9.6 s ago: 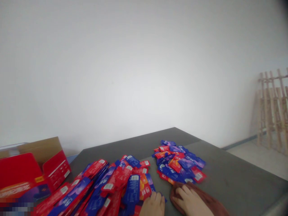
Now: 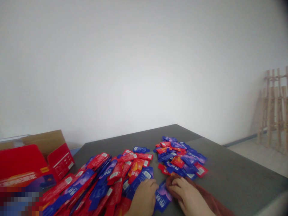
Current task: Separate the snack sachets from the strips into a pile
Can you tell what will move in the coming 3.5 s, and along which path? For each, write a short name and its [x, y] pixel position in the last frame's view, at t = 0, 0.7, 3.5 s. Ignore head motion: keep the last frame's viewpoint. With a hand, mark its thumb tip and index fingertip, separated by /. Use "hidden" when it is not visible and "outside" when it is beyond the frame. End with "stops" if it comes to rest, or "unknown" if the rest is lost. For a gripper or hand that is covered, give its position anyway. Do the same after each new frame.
left hand: [151, 197]/[159, 190] [150, 183]/[151, 175] unknown
right hand: [179, 198]/[168, 195] [170, 208]/[168, 212] [182, 200]/[178, 202]

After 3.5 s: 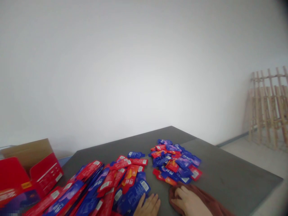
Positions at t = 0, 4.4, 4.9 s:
brown cloth: [198, 197] [195, 199] [204, 202]
right hand: [178, 206]/[175, 210] [171, 202]/[166, 205] [185, 203]/[175, 204]

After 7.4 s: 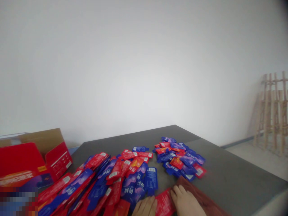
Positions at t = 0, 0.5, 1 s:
red and orange snack sachet: [165, 203] [164, 202] [171, 200]
right hand: [180, 199]/[170, 194] [176, 198]/[168, 195] [183, 194]/[174, 193]

